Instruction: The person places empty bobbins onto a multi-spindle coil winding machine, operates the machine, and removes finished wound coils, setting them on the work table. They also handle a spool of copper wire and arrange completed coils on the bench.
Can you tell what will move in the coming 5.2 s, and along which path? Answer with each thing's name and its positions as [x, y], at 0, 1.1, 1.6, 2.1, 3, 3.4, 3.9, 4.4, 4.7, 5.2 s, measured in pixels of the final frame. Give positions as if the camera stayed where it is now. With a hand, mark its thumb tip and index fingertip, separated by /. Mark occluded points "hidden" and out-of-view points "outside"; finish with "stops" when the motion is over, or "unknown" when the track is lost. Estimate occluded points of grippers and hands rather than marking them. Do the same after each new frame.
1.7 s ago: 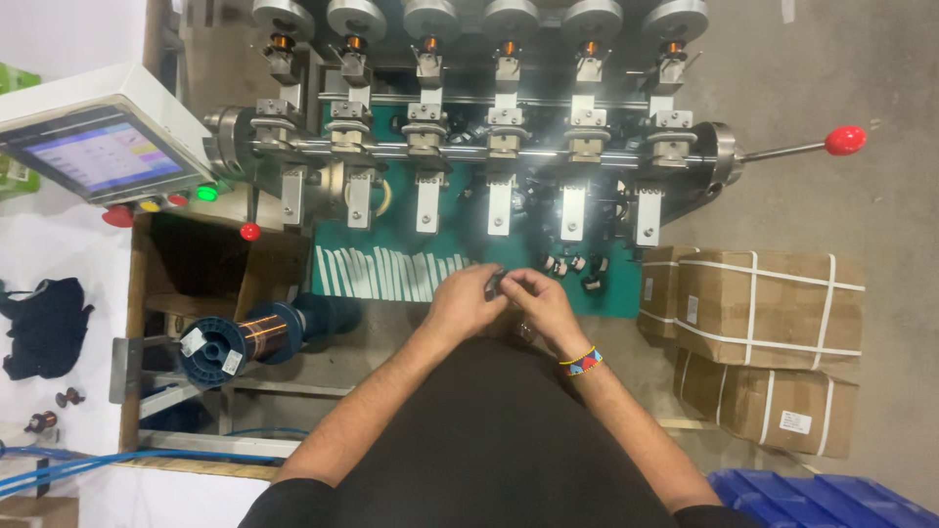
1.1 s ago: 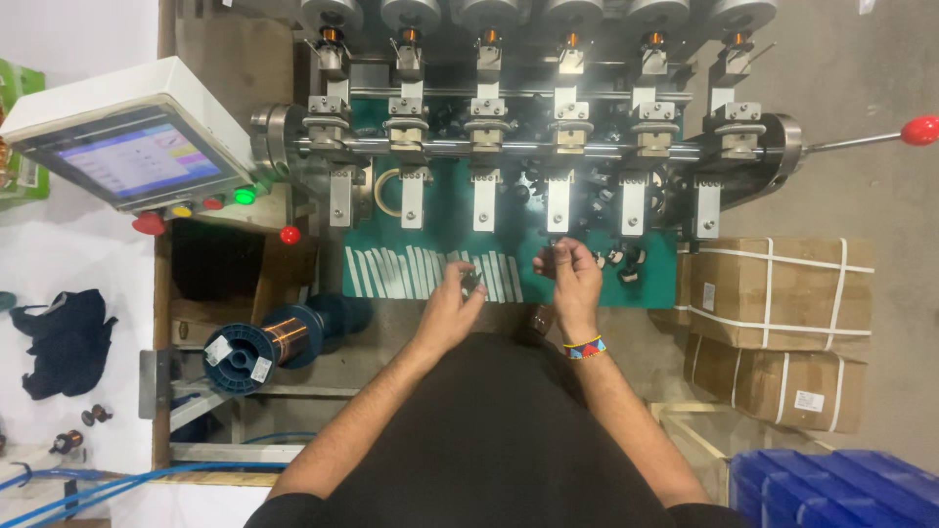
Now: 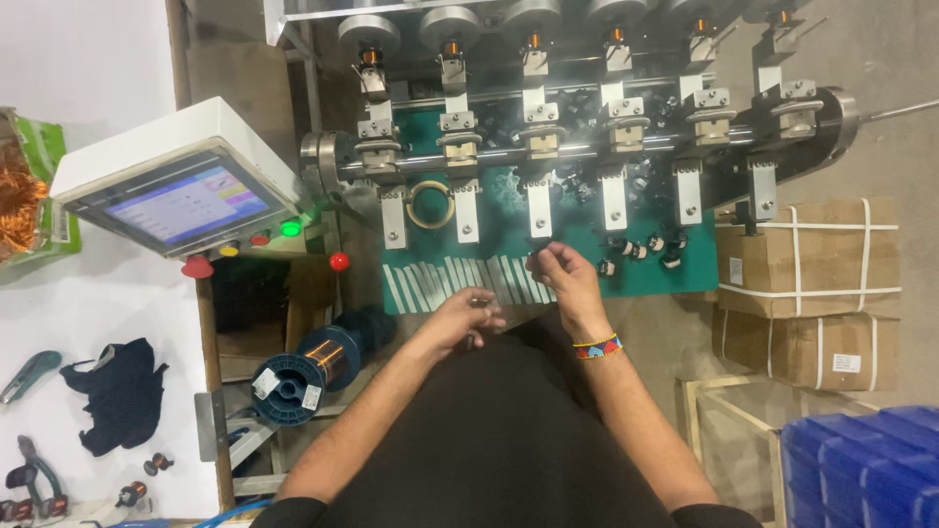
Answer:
bunch of taped wound coils: [643, 251] [643, 251] [643, 251] [643, 251] [643, 251] [643, 251] [643, 247] [613, 255] [619, 253] [627, 244]
small black empty bobbin: hidden [482, 295] [487, 282] [475, 251] [443, 246] stops
small black empty bobbin: hidden [464, 296] [452, 309] [442, 320] [393, 259] stops
left hand: [488, 311]/[491, 297] [485, 306]/[481, 287] [490, 295]/[483, 274] [446, 312]/[454, 301] [387, 295]/[402, 298] [413, 307]/[419, 312] [412, 364]/[409, 382] [479, 344]/[475, 352] [480, 418]/[482, 436] [473, 379]/[463, 387]
right hand: [544, 252]/[538, 249] [550, 247]/[544, 246] [502, 282]/[490, 279] [484, 255]/[483, 250] [420, 259]/[417, 255] [420, 278]/[424, 258] [633, 236]/[662, 218] [591, 273]/[592, 246] [599, 268]/[606, 237] [619, 265]/[617, 239]

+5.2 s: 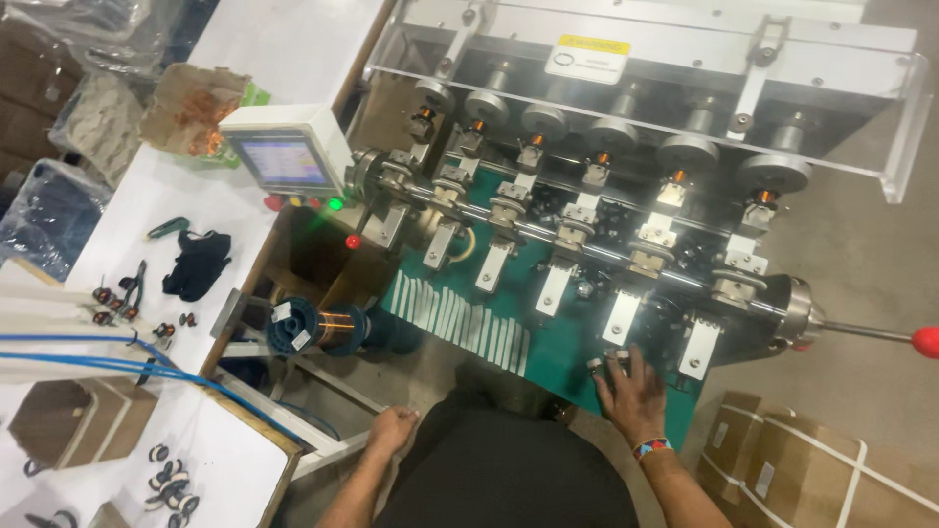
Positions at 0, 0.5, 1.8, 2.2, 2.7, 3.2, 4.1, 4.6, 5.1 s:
black cloth: [197, 265] [197, 265] [197, 265] [197, 265] [150, 253] [277, 360] [230, 369] [290, 360] [174, 281]
bunch of taped wound coils: [613, 364] [599, 364] [266, 466] [182, 472] [182, 472] [182, 472] [182, 472] [182, 472] hidden
left hand: [424, 405]/[416, 409] [420, 433]/[406, 439] [193, 455]/[193, 455] [206, 333]/[190, 317] [179, 267]/[176, 267] [219, 372]/[246, 323] [238, 351]/[244, 339] [274, 365]/[291, 352] [172, 261]/[147, 271]
right hand: [600, 381]/[611, 356] [583, 376]/[589, 352] [270, 480]/[262, 476] [291, 421]/[279, 398] [431, 377]/[441, 362] [293, 343]/[285, 339] [239, 409]/[203, 387] [304, 373]/[299, 385] [382, 416]/[368, 371]

